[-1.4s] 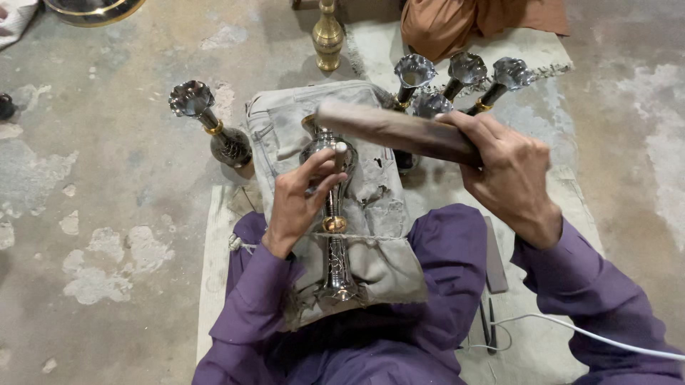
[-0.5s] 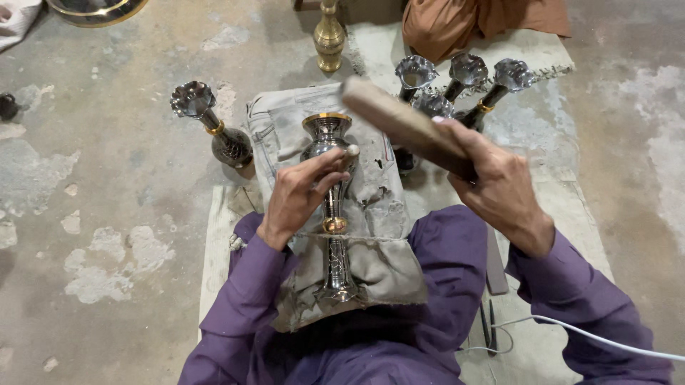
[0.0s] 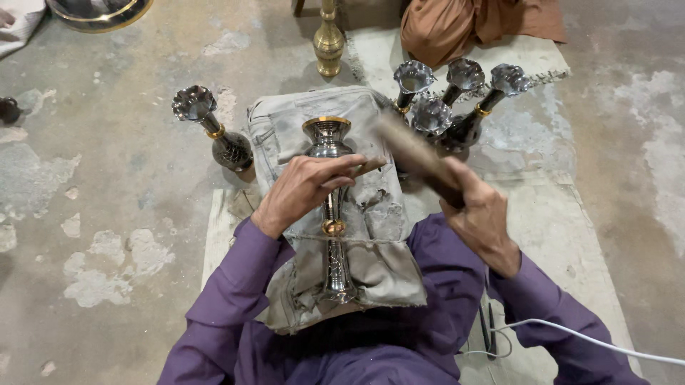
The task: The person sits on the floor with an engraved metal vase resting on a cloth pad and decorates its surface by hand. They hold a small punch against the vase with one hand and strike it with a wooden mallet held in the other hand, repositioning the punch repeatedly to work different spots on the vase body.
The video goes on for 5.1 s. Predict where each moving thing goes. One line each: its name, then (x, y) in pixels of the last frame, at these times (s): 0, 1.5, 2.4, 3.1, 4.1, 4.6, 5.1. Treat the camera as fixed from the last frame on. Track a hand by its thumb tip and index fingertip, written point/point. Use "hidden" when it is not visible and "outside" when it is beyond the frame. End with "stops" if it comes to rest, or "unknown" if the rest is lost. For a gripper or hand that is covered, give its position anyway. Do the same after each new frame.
long wooden mallet: (430, 169) (445, 161) (446, 132) (431, 149) (423, 176) (462, 181) (435, 166)
small engraving punch: (364, 168) (352, 162) (344, 156) (349, 161) (365, 159) (374, 172) (358, 165)
left hand: (352, 183)/(363, 153) (344, 178)/(349, 149) (341, 171)/(339, 140) (343, 176)/(348, 149) (352, 175)/(365, 146) (349, 178)/(376, 158) (349, 176)/(361, 152)
right hand: (445, 190)/(446, 159) (465, 177)/(468, 146) (455, 169)/(459, 118) (450, 164)/(451, 128) (441, 214)/(433, 165) (451, 192)/(468, 168) (461, 180)/(453, 153)

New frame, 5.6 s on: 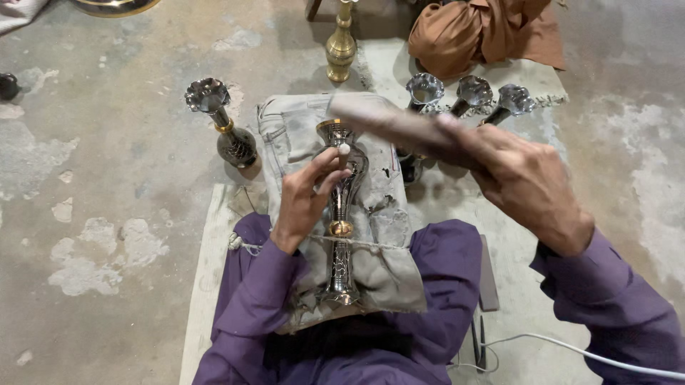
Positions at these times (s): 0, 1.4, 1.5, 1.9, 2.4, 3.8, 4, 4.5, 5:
long wooden mallet: (439, 139) (462, 140) (455, 132) (442, 124) (429, 133) (452, 155) (459, 153) (457, 129) (453, 123)
small engraving punch: (342, 157) (332, 158) (327, 155) (333, 148) (349, 152) (368, 155) (368, 153) (342, 146) (329, 152)
left hand: (343, 173)/(339, 145) (340, 171)/(329, 147) (338, 163)/(324, 137) (340, 165)/(329, 134) (345, 167)/(345, 136) (357, 170)/(365, 142) (355, 171)/(363, 143) (342, 165)/(336, 136) (338, 167)/(329, 141)
right hand: (462, 162)/(444, 119) (464, 135)/(424, 109) (461, 138)/(435, 100) (459, 151)/(437, 102) (439, 149)/(437, 104) (477, 174)/(473, 136) (474, 165)/(462, 130) (468, 136)/(438, 102) (446, 128)/(409, 96)

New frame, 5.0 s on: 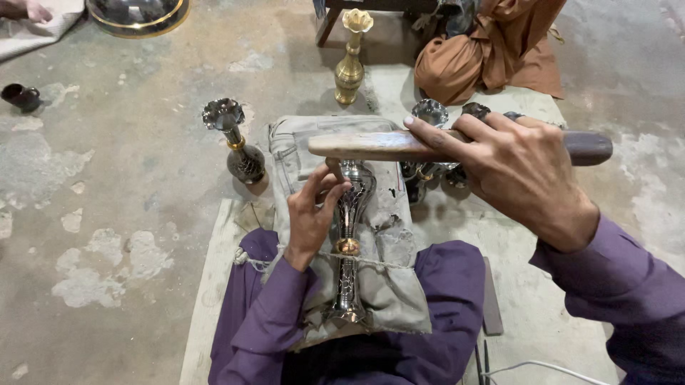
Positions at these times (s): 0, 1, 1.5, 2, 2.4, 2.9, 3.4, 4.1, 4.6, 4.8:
long wooden mallet: (458, 147) (418, 124) (445, 129) (422, 111) (399, 110) (426, 121) (443, 160) (445, 182) (454, 154) (455, 151)
small engraving punch: (336, 171) (323, 172) (321, 159) (322, 160) (327, 157) (349, 156) (361, 158) (373, 175) (367, 169) (359, 163)
left hand: (344, 185)/(336, 160) (340, 182)/(321, 161) (334, 174)/(319, 151) (336, 175)/(320, 150) (341, 177)/(328, 149) (347, 177)/(347, 145) (353, 178)/(360, 146) (359, 190)/(375, 161) (356, 186)/(365, 158) (351, 181)/(355, 151)
right hand: (450, 151)/(416, 120) (439, 148)/(417, 92) (459, 140)/(424, 98) (436, 116)/(402, 79) (418, 123)/(392, 73) (445, 155)/(443, 95) (462, 189)/(458, 142) (470, 198)/(466, 167) (474, 176)/(468, 130) (474, 170)/(454, 125)

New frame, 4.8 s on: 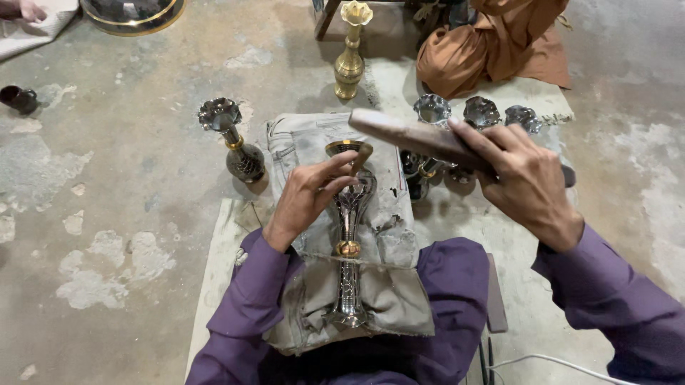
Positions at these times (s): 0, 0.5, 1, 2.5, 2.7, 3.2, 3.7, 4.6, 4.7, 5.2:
long wooden mallet: (458, 148) (448, 122) (435, 110) (378, 190) (354, 296) (341, 304) (440, 232) (432, 195) (429, 194) (444, 170)
small engraving punch: (360, 161) (341, 159) (328, 163) (271, 187) (292, 237) (309, 243) (286, 176) (362, 159) (360, 156) (329, 159)
left hand: (352, 180)/(355, 149) (345, 178)/(340, 149) (339, 182)/(325, 153) (292, 196)/(273, 181) (309, 246)/(288, 228) (334, 255)/(312, 238) (304, 192)/(285, 166) (352, 180)/(361, 146) (354, 177)/(358, 144) (344, 173)/(327, 146)
right hand: (477, 166)/(457, 121) (461, 116)/(412, 96) (437, 101)/(377, 89) (408, 214)/(404, 187) (379, 316)/(374, 291) (370, 322)/(364, 293) (399, 271)/(403, 257) (444, 220)/(441, 179) (443, 221)/(440, 180) (458, 190)/(434, 150)

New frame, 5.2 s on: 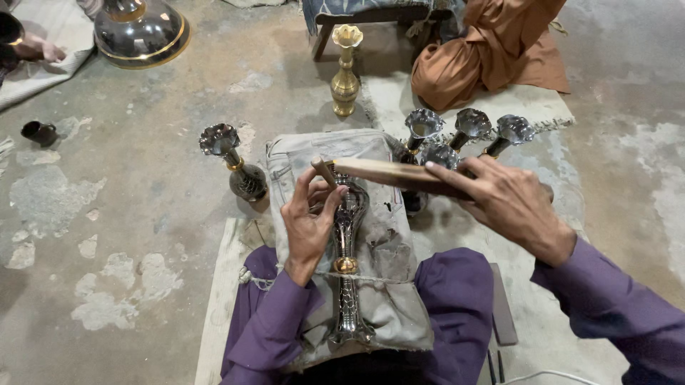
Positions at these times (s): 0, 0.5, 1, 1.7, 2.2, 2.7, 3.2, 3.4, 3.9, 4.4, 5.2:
long wooden mallet: (441, 182) (386, 130) (428, 143) (445, 146) (432, 213) (439, 192) (455, 155) (446, 102) (405, 123) (397, 132) (453, 132)
small engraving punch: (326, 175) (326, 177) (345, 169) (361, 174) (377, 181) (376, 183) (352, 168) (346, 169) (329, 177) (330, 182) (316, 176)
left hand: (342, 189)/(324, 163) (342, 189)/(323, 167) (352, 192)/(342, 163) (356, 195)/(359, 163) (362, 201)/(377, 170) (365, 201)/(376, 170) (351, 189)/(352, 157) (350, 190)/(343, 158) (342, 193)/(328, 167) (343, 196)/(327, 173) (334, 190)/(310, 167)
right hand: (457, 201)/(429, 162) (430, 146)/(386, 109) (444, 160)/(421, 113) (451, 189)/(457, 138) (449, 240)/(434, 195) (459, 217)/(469, 173) (475, 172)/(455, 125) (465, 152)/(462, 94) (445, 143)/(412, 105) (426, 142)/(395, 111) (462, 133)/(418, 106)

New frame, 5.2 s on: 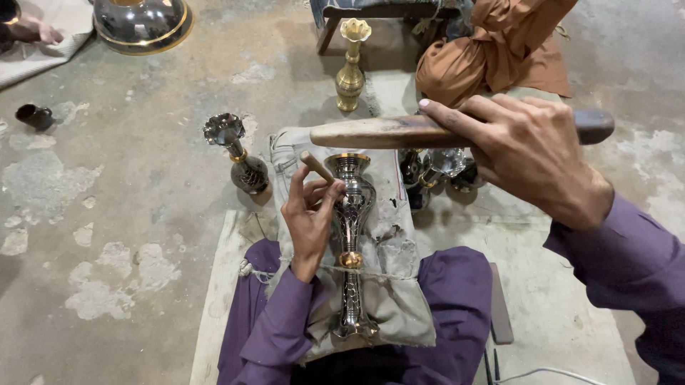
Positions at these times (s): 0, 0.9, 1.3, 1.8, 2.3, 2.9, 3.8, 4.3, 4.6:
long wooden mallet: (460, 130) (399, 110) (454, 160) (466, 172) (448, 176) (444, 123) (436, 123) (442, 144) (448, 205)
small engraving punch: (320, 170) (332, 167) (361, 164) (373, 175) (369, 174) (338, 164) (316, 174) (366, 159) (381, 169)
left hand: (337, 185)/(314, 161) (346, 184)/(332, 157) (355, 185)/(360, 153) (357, 194)/(372, 164) (359, 193)/(367, 160) (347, 185)/(339, 156) (335, 187)/(314, 166) (359, 183)/(364, 151) (367, 189)/(382, 156)
right hand: (469, 132)/(427, 103) (437, 124)/(399, 84) (456, 183)/(452, 139) (467, 192)/(476, 157) (457, 187)/(466, 147) (455, 131)/(425, 94) (430, 116)/(376, 99) (459, 181)/(450, 127) (453, 226)/(443, 181)

